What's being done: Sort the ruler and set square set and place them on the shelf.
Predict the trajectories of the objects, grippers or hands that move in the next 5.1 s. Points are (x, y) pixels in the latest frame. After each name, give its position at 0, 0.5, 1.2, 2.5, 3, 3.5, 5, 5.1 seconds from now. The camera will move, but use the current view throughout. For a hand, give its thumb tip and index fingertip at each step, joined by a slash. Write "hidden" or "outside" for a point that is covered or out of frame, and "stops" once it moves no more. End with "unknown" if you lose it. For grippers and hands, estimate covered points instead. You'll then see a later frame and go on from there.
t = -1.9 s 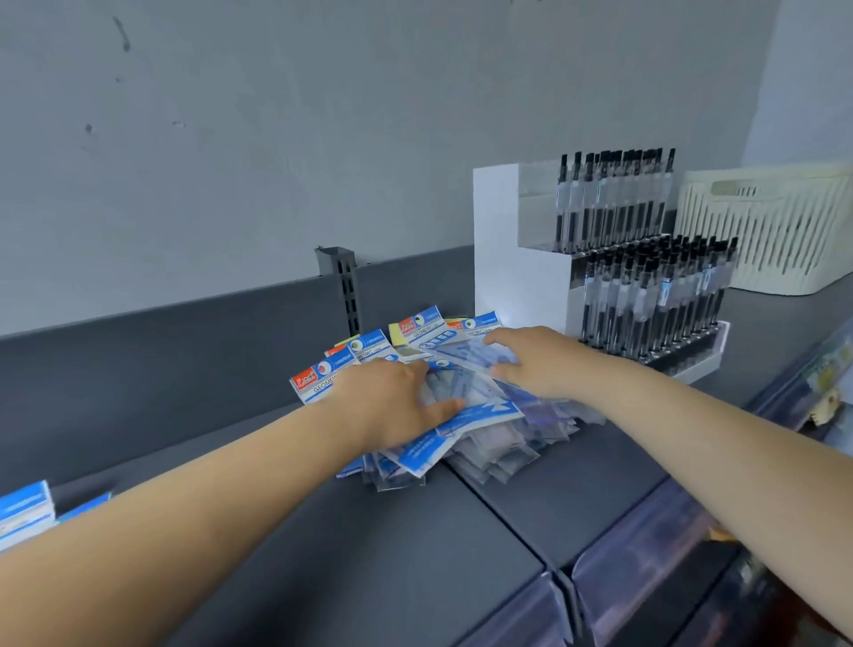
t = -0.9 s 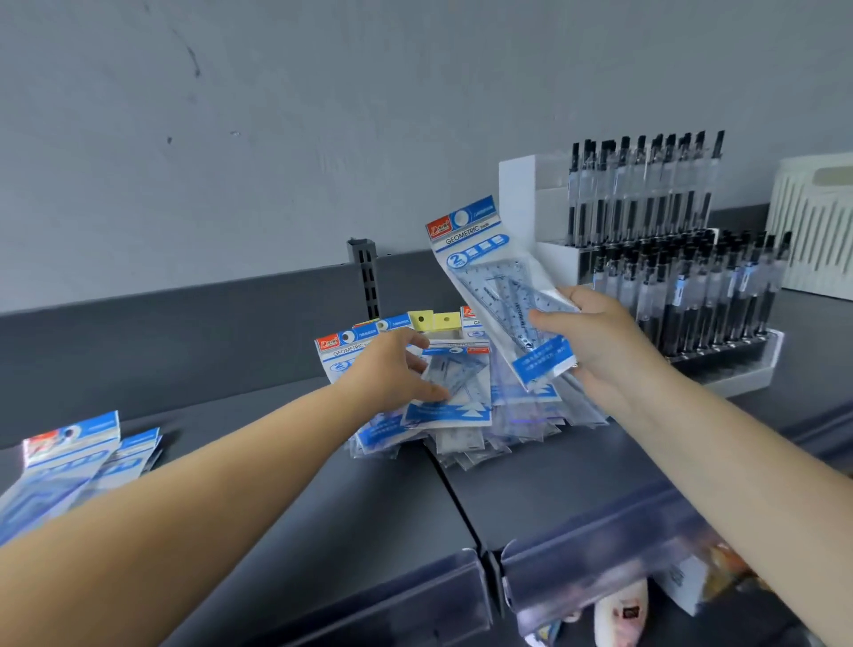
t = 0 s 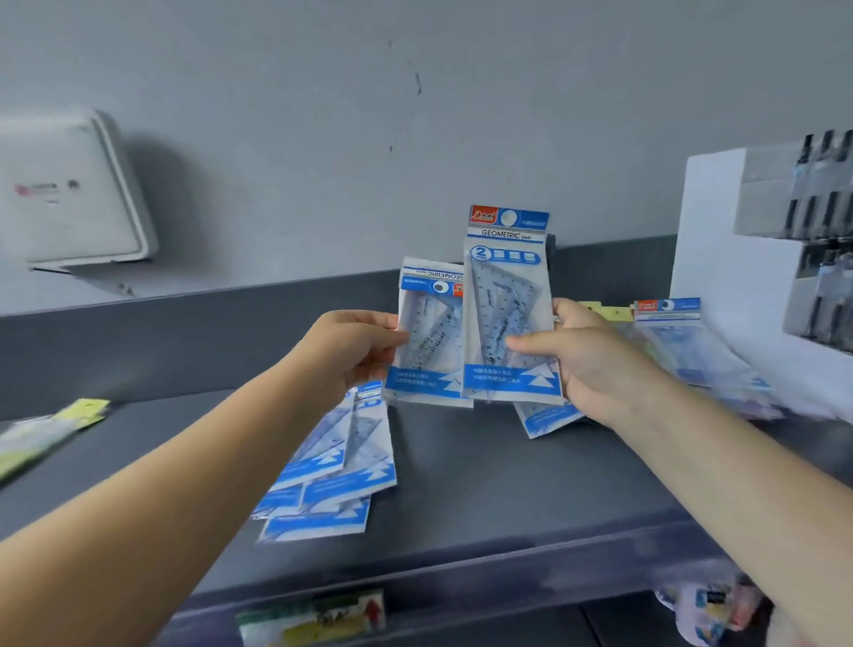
blue set square pack: (510, 304) (314, 432) (314, 435) (314, 435) (314, 435) hidden hidden hidden
blue set square pack: (432, 334) (268, 435) hidden hidden hidden hidden hidden hidden
blue set square pack: (544, 407) (544, 407) (544, 407) (558, 363) (394, 343) (320, 421) stops
clear ruler in plain sleeve: hidden hidden hidden (668, 308) (485, 330) (286, 378) outside outside
left hand: (402, 342)/(407, 336) (251, 412)/(251, 390) (472, 387)/(465, 359) (562, 367)/(546, 340) (382, 346)/(378, 320) (209, 421)/(217, 381) (131, 413)/(156, 372) (195, 412)/(217, 371)
right hand: (498, 345)/(505, 314) (322, 381)/(376, 347) (536, 368)/(537, 344) (692, 345)/(677, 320) (488, 351)/(485, 327) (282, 409)/(288, 374) (189, 410)/(208, 378) (248, 409)/(269, 375)

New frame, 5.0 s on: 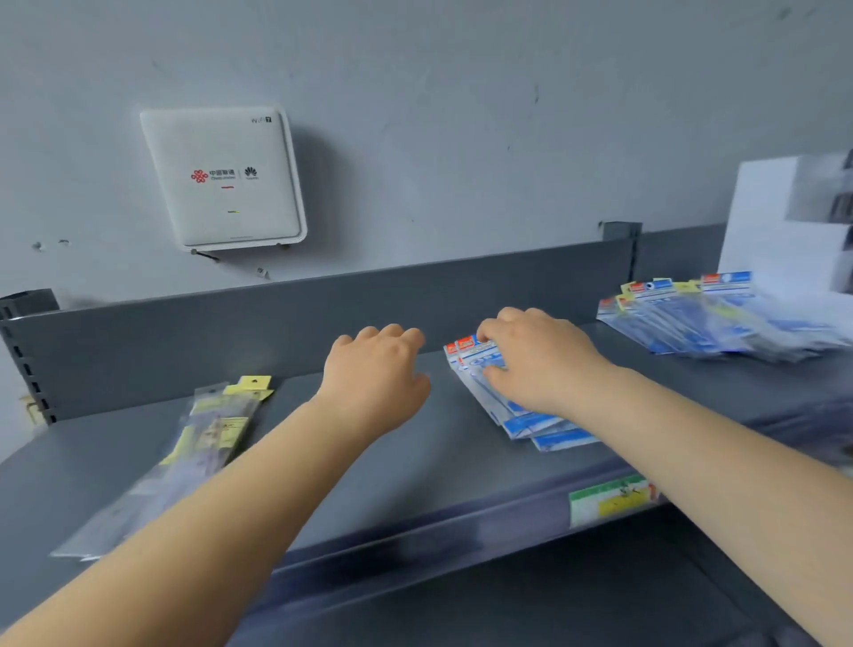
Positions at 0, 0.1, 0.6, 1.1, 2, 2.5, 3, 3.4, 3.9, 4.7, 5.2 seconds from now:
clear ruler in plain sleeve: hidden hidden hidden (723, 324) (681, 283) (601, 311) (301, 393) (141, 418) (188, 371) (152, 396) (190, 479)
ruler with yellow label: hidden hidden hidden (757, 319) (775, 273) (670, 276) (403, 336) (253, 368) (257, 346) (211, 438) (211, 438)
left hand: (428, 358)/(422, 328) (483, 355)/(475, 325) (690, 357)/(670, 333) (727, 322)/(709, 307) (664, 308)/(670, 303) (604, 335)/(604, 318) (320, 435)/(313, 414) (163, 468)/(159, 441) (202, 405)/(193, 383) (162, 416)/(160, 409) (242, 397)/(251, 365)
right hand: (485, 352)/(477, 329) (540, 347)/(533, 324) (756, 358)/(748, 336) (796, 315)/(794, 301) (810, 297)/(784, 297) (668, 313)/(675, 297) (413, 401)/(404, 363) (274, 435)/(266, 392) (270, 399)/(262, 364) (231, 415)/(247, 399) (318, 389)/(319, 368)

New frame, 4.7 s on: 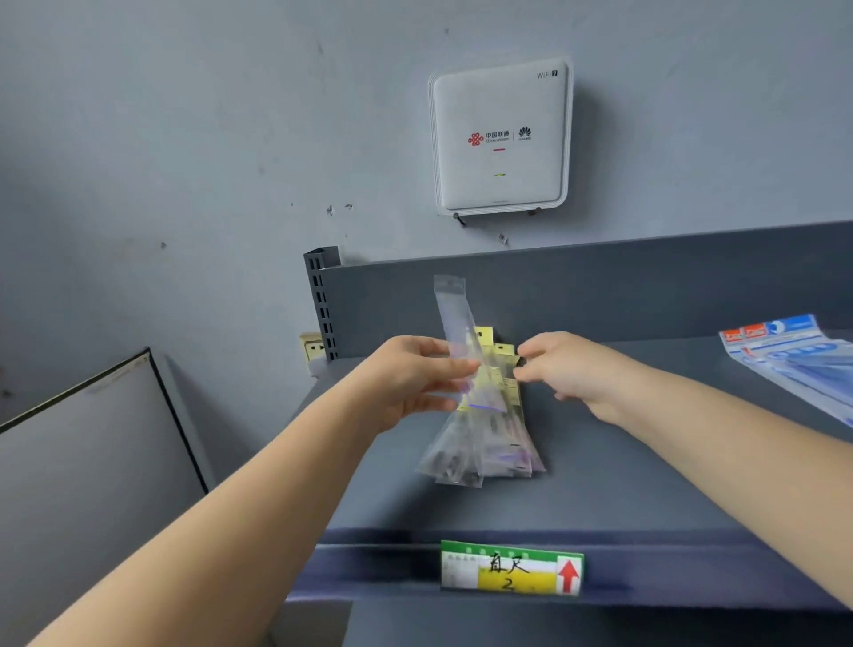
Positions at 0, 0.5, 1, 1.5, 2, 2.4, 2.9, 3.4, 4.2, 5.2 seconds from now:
clear ruler in plain sleeve: (465, 347) (488, 430) hidden hidden hidden hidden hidden hidden hidden hidden
blue set square pack: outside outside outside outside outside outside outside outside (828, 385) (828, 385)
blue set square pack: outside outside outside outside outside outside outside outside (850, 365) (850, 365)
left hand: (480, 367)/(472, 359) (543, 359)/(540, 329) outside outside outside outside outside outside outside outside
right hand: (519, 376)/(520, 362) (626, 362)/(614, 340) outside outside outside outside outside outside outside outside

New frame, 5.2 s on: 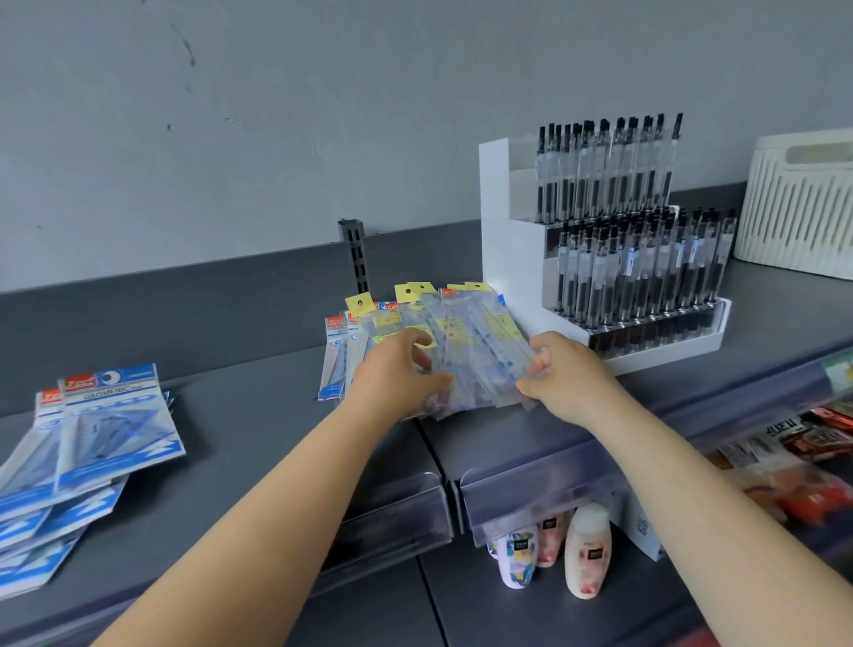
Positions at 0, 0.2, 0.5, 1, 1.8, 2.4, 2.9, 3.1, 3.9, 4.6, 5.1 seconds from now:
clear ruler in plain sleeve: hidden hidden (434, 372) (404, 371) outside outside outside outside outside hidden hidden
clear ruler with blue markings: (496, 344) (508, 340) (510, 306) (517, 303) (66, 379) outside outside outside outside stops
left hand: (452, 368)/(430, 336) (473, 382)/(431, 376) (474, 382)/(434, 376) (424, 362)/(422, 360) outside outside outside outside outside (241, 497)/(257, 439) (415, 394)/(405, 362)
right hand: (522, 372)/(528, 334) (550, 350)/(539, 329) (542, 348)/(526, 329) (509, 363)/(516, 347) outside outside outside outside outside (343, 491)/(374, 449) (487, 390)/(498, 367)

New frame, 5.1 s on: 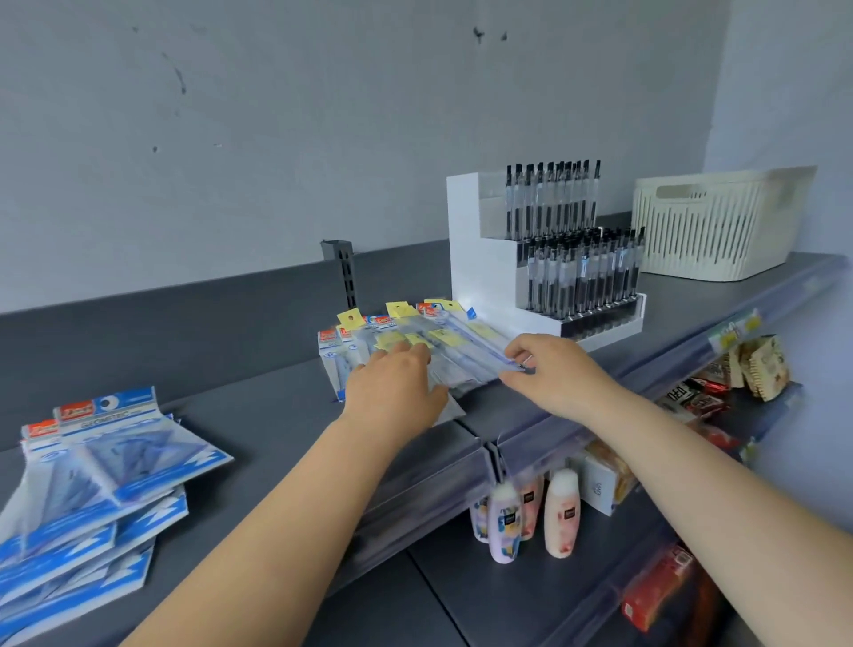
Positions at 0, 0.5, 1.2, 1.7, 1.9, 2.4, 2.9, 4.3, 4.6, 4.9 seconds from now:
ruler with yellow label: (386, 347) (383, 364) (356, 356) (356, 344) (350, 321) outside outside outside outside hidden
ruler with yellow label: (450, 344) (450, 344) (430, 360) (430, 331) (429, 297) (133, 339) outside outside outside hidden
left hand: (444, 377)/(425, 355) (433, 396)/(390, 381) (385, 377)/(380, 372) (382, 370)/(376, 364) (377, 355)/(369, 347) outside outside outside (21, 521)/(34, 460) (301, 452)/(287, 414)
right hand: (500, 369)/(501, 352) (472, 366)/(486, 361) (446, 393)/(456, 365) (470, 349)/(465, 344) (472, 330)/(464, 325) (84, 484)/(95, 442) outside outside (88, 511)/(122, 456) (357, 445)/(369, 403)

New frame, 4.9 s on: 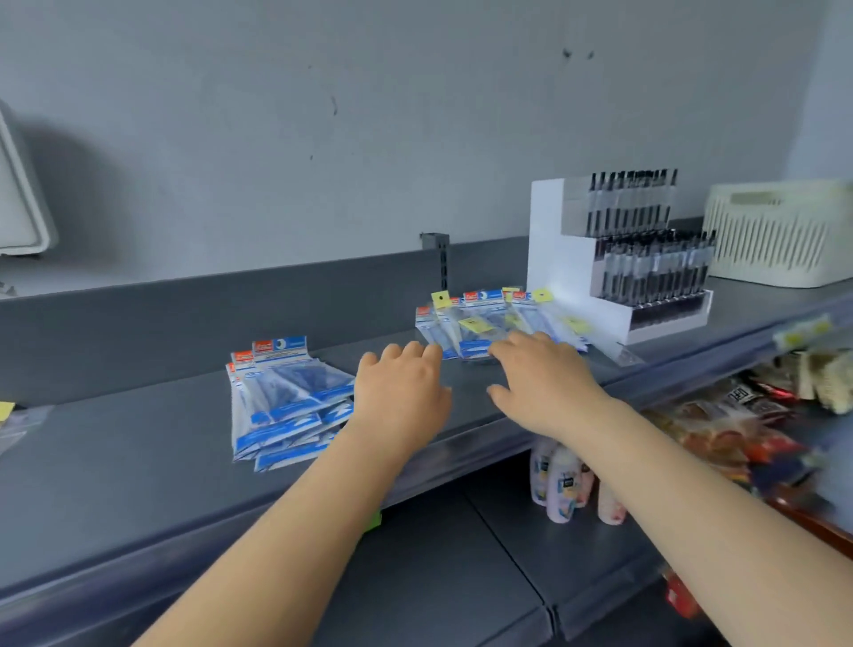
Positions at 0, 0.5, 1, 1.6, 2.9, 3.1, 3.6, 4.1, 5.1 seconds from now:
clear ruler in plain sleeve: hidden (543, 340) (526, 346) (495, 337) outside outside outside hidden hidden
ruler with yellow label: (580, 327) (580, 327) (569, 321) (555, 306) (137, 360) (8, 378) outside hidden hidden
left hand: (446, 377)/(432, 353) (550, 350)/(525, 333) (542, 343)/(520, 345) (496, 353)/(474, 343) outside outside outside outside (503, 359)/(487, 336)
right hand: (486, 376)/(490, 351) (594, 347)/(596, 335) (587, 344)/(582, 314) (591, 325)/(576, 307) (123, 441)/(126, 384) outside outside outside/(23, 404) (529, 360)/(531, 340)

